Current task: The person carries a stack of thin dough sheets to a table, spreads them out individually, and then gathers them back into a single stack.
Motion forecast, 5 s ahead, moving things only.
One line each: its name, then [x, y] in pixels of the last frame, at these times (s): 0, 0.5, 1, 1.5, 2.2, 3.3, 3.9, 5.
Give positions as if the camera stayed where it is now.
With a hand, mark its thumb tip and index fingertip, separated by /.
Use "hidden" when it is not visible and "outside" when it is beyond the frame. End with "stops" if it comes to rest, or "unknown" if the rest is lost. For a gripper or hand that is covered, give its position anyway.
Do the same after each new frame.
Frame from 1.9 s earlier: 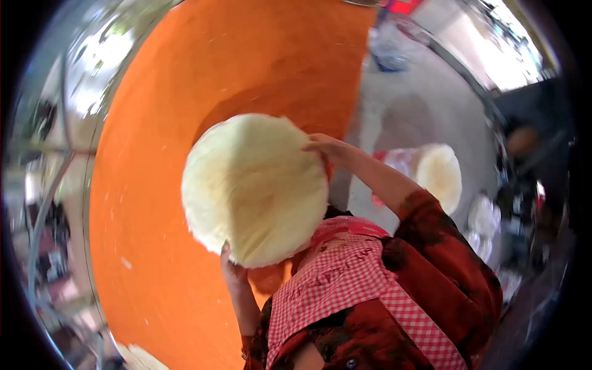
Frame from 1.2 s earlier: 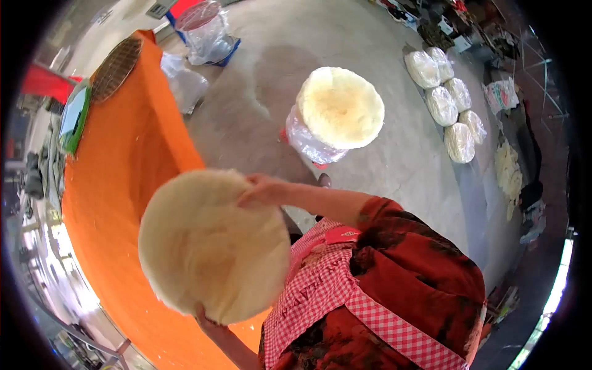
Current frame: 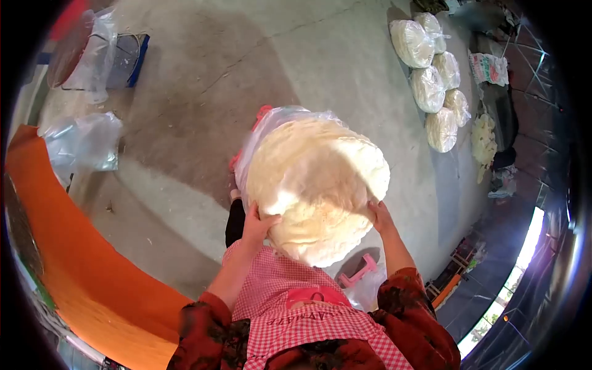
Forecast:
stack of round dough sheets: [317, 192] [322, 192] [367, 212] [334, 189] [323, 187] hidden hidden hidden
pile of thin dough sheets: hidden hidden hidden hidden hidden [371, 360] [371, 360] [380, 369]
left hand: [282, 218]/[271, 198] [276, 210]/[266, 191] [323, 253]/[328, 231] [311, 242]/[316, 224] [283, 198]/[282, 170] [396, 299]/[397, 295] [377, 341]/[376, 340] [390, 364]/[386, 364]
right hand: [368, 202]/[368, 197] [366, 204]/[363, 198] [379, 189]/[399, 168] [339, 149]/[344, 126] [344, 252]/[355, 225] [348, 359]/[344, 363] [364, 368]/[363, 367] outside

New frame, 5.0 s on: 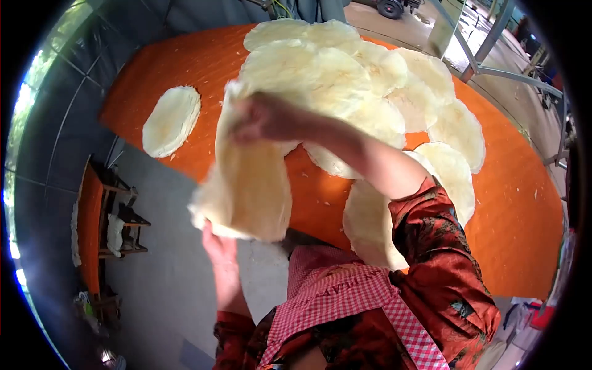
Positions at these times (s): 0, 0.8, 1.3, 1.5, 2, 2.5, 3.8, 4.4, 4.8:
pile of thin dough sheets: [245, 176] [260, 120] [259, 119] [233, 92] [236, 44] [279, 74] [391, 160] [390, 214] [421, 214]
left hand: [205, 218]/[211, 202] [238, 154]/[238, 156] [237, 158]/[237, 160] [231, 157]/[238, 156] [215, 96]/[216, 96] [233, 101]/[229, 98] [232, 104]/[228, 99] [331, 217]/[332, 210] [345, 224]/[352, 220]
right hand: [235, 138]/[243, 128] [300, 112]/[307, 113] [286, 107]/[298, 96] [229, 88]/[228, 73] [260, 30]/[266, 25] [305, 69]/[318, 70] [430, 203]/[435, 197] [420, 244]/[428, 245] [462, 209]/[469, 194]

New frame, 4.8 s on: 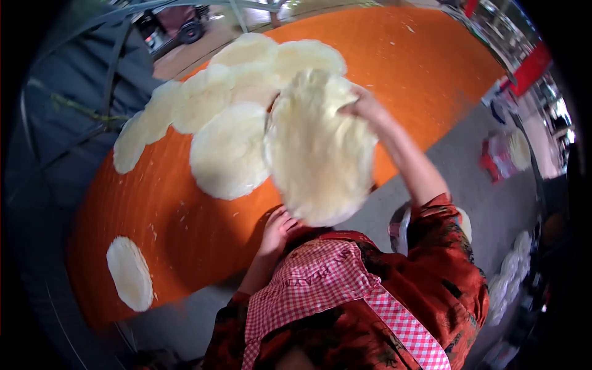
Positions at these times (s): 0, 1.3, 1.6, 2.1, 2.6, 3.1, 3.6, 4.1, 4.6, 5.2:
pile of thin dough sheets: [320, 148] [297, 107] stops
bunch of thin dough sheets: [130, 145] [131, 147] [135, 147] [152, 113] [165, 106] [207, 102] [196, 106] [241, 149] [233, 126] [332, 120]
left hand: [285, 215]/[288, 207] [150, 202]/[146, 203] [150, 201]/[146, 201] [151, 201]/[147, 202] [152, 200]/[148, 201] [152, 199]/[148, 200] [154, 201]/[150, 202] [154, 203]/[151, 204] [204, 200]/[199, 197] [229, 156]/[219, 158]
right hand: [340, 110]/[336, 94] [135, 136]/[137, 136] [140, 135]/[143, 131] [161, 93]/[162, 93] [170, 86]/[174, 82] [225, 84]/[230, 82] [200, 74]/[201, 74] [259, 129]/[270, 126] [240, 94]/[241, 94] [306, 65]/[307, 62]

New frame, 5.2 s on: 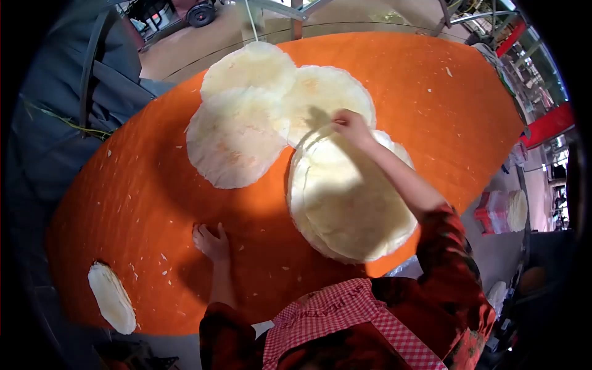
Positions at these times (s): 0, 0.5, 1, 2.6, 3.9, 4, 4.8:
pile of thin dough sheets: [352, 196] [352, 196] [352, 196] [352, 196] [360, 198] [359, 197] [295, 220]
thin round dough sheets: [235, 137] [224, 89] [249, 81] hidden [359, 194] [359, 193] [296, 219]
right hand: [332, 126]/[334, 121] [242, 60]/[244, 58] [282, 72]/[287, 71] unknown

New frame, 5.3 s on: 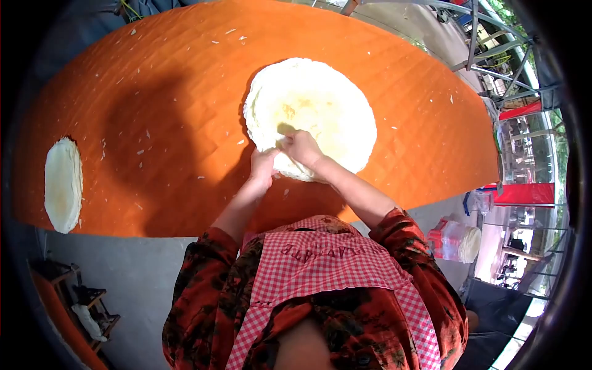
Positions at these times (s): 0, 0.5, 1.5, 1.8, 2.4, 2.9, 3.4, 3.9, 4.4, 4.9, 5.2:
pile of thin dough sheets: [310, 118] [311, 120] [309, 118] [301, 153] [305, 162] [296, 164] [298, 163] [297, 166] [296, 166] [296, 164] [290, 171]
thin round dough sheets: [313, 117] [388, 74] [311, 114] [304, 150] [311, 162] [298, 164] [367, 115] [301, 161] [298, 166] [297, 161] [306, 154]
left hand: [279, 148]/[273, 144] [262, 127]/[264, 130] [267, 126]/[271, 126] [271, 188]/[275, 180] [264, 198]/[271, 189] [268, 196]/[272, 189] [266, 196]/[272, 190] [269, 204]/[269, 192] [267, 202]/[269, 192] [260, 197]/[267, 190] [261, 206]/[266, 192]
right hand: [287, 138]/[288, 136] [383, 68]/[379, 67] [270, 138]/[281, 131] [283, 199]/[286, 179] [285, 201]/[279, 194] [273, 201]/[277, 189] [385, 101]/[376, 88] [284, 193]/[279, 184] [279, 206]/[280, 193] [280, 192]/[280, 181] [316, 144]/[318, 141]

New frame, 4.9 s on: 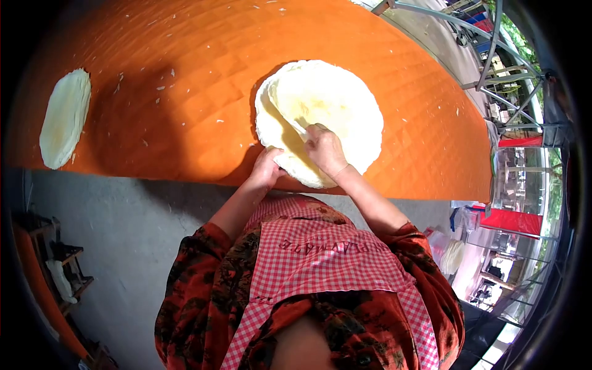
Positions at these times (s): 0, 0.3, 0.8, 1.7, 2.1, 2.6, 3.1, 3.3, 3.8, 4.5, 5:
thin round dough sheets: [326, 116] [334, 112] [322, 119] [322, 118] [322, 117] [321, 120] [391, 77] [442, 63] [348, 95] [322, 122] [365, 57]
left hand: [279, 148]/[286, 144] [279, 156]/[285, 145] [276, 143]/[280, 142] [278, 140]/[268, 136] [276, 124]/[276, 128] [274, 131]/[277, 132] [288, 161]/[291, 147] [285, 159]/[293, 151] [263, 142]/[256, 139] [273, 129]/[271, 131] [273, 161]/[270, 164]
right hand: [304, 142]/[305, 132] [346, 104]/[346, 104] [302, 147]/[298, 140] [298, 145]/[296, 131] [300, 139]/[298, 141] [280, 142]/[287, 127] [425, 56]/[423, 47] [480, 48]/[476, 39] [332, 121]/[328, 111] [282, 149]/[289, 133] [399, 89]/[386, 74]

